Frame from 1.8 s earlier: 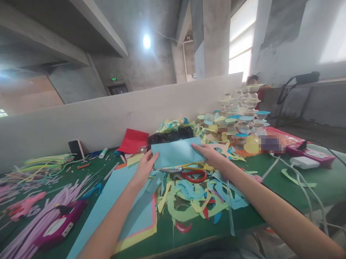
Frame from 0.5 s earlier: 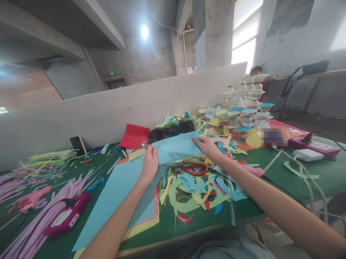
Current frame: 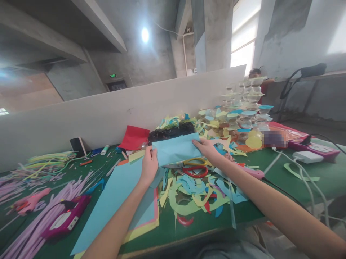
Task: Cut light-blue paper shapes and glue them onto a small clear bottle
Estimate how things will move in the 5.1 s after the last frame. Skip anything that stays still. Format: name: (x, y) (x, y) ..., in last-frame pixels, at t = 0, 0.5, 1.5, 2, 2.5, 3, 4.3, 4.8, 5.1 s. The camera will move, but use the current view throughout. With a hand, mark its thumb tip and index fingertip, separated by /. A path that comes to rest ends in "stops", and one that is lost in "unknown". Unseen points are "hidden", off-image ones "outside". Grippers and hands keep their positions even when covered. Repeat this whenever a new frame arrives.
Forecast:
light-blue paper sheet: (176, 150) (176, 150) (168, 140) (184, 142) (173, 141) (174, 144) (172, 146) (188, 142) (189, 143)
left hand: (156, 149)/(156, 151) (156, 149)/(155, 151) (148, 148)/(147, 149) (163, 152)/(162, 153) (153, 148)/(152, 151) (155, 150)/(155, 153) (152, 149)/(152, 153) (161, 150)/(161, 154) (163, 151)/(163, 154)
right hand: (191, 141)/(194, 147) (192, 140)/(192, 145) (188, 139)/(186, 142) (174, 153)/(175, 154) (189, 138)/(189, 142) (195, 134)/(193, 135) (192, 137)/(190, 141) (164, 175)/(164, 171) (165, 167)/(167, 171)

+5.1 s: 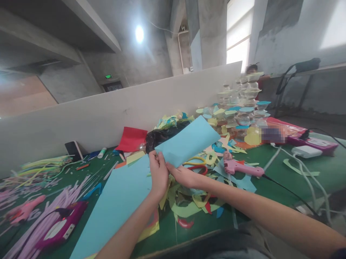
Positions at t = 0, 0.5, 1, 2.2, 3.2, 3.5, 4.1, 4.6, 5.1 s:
light-blue paper sheet: (187, 142) (188, 142) (180, 141) (170, 147) (189, 144) (187, 143) (175, 142) (169, 145) (167, 146)
left hand: (161, 152)/(161, 155) (161, 151)/(162, 153) (157, 150)/(157, 153) (150, 151)/(150, 155) (161, 152)/(162, 154) (159, 151)/(160, 153) (152, 150)/(153, 152) (148, 150)/(148, 152) (145, 150)/(146, 153)
right hand: (162, 168)/(165, 173) (165, 161)/(163, 166) unknown

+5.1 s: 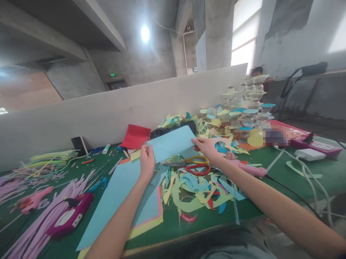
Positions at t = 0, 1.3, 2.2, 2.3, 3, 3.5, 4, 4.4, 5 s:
light-blue paper sheet: (171, 144) (165, 145) (173, 148) (171, 147) (159, 140) (149, 138) (139, 131) (142, 130) (149, 130)
red and yellow scissors: (191, 165) (191, 165) (191, 165) (191, 165) (191, 165) (189, 162) (187, 153) stops
left hand: (150, 146)/(151, 149) (140, 146)/(140, 150) (158, 146)/(158, 145) (157, 145)/(157, 145) (144, 144)/(144, 147) (135, 144)/(137, 145) (127, 143)/(128, 143) (130, 144)/(133, 145) (138, 145)/(136, 142)
right hand: (191, 139)/(191, 143) (186, 141)/(183, 145) (189, 145)/(187, 146) (190, 144)/(188, 145) (192, 156)/(194, 157) (191, 166)/(197, 164) (183, 163)/(194, 162) (180, 164)/(191, 164) (181, 159)/(187, 165)

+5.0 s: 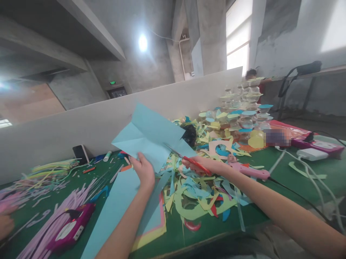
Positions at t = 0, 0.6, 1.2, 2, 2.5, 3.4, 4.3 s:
light-blue paper sheet: (150, 137) (149, 139) (150, 143) (152, 141) (155, 139) (160, 137) (164, 142)
left hand: (139, 152)/(137, 149) (144, 151)/(138, 148) (145, 151)/(139, 148) (147, 150)/(144, 150) (150, 149)/(144, 147) (156, 150)/(151, 165) (162, 151)/(161, 161)

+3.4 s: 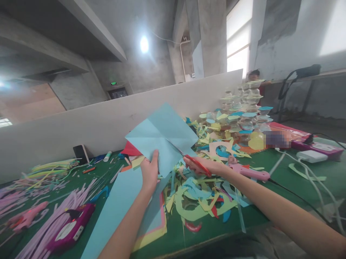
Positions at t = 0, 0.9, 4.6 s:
light-blue paper sheet: (161, 137) (165, 142) (180, 150)
left hand: (157, 150)/(152, 166) (163, 151)/(162, 161) (177, 159)/(174, 166)
right hand: (184, 164)/(190, 170) (182, 159)/(191, 168) (184, 153)/(192, 161)

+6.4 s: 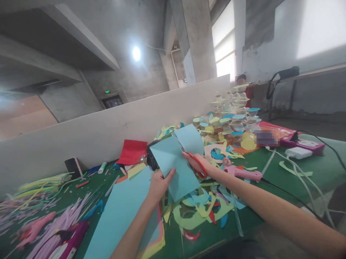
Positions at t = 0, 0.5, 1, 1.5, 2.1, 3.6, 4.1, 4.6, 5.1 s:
light-blue paper sheet: (175, 160) (152, 156) (156, 154) (158, 165) (165, 169) (151, 151) (155, 148) (160, 148) (159, 148)
red and yellow scissors: hidden (187, 158) (190, 151) (187, 155) (191, 149) (185, 163) (185, 166) stops
light-blue paper half sheet: hidden (186, 141) (178, 164) (179, 166) (186, 165) (185, 155) stops
left hand: (175, 170)/(169, 181) (158, 161)/(158, 170) (161, 161)/(164, 161) (143, 161)/(151, 157) (163, 176)/(164, 169) (153, 158)/(151, 159) (157, 158)/(152, 159) (160, 160)/(156, 158) (159, 159)/(156, 158)

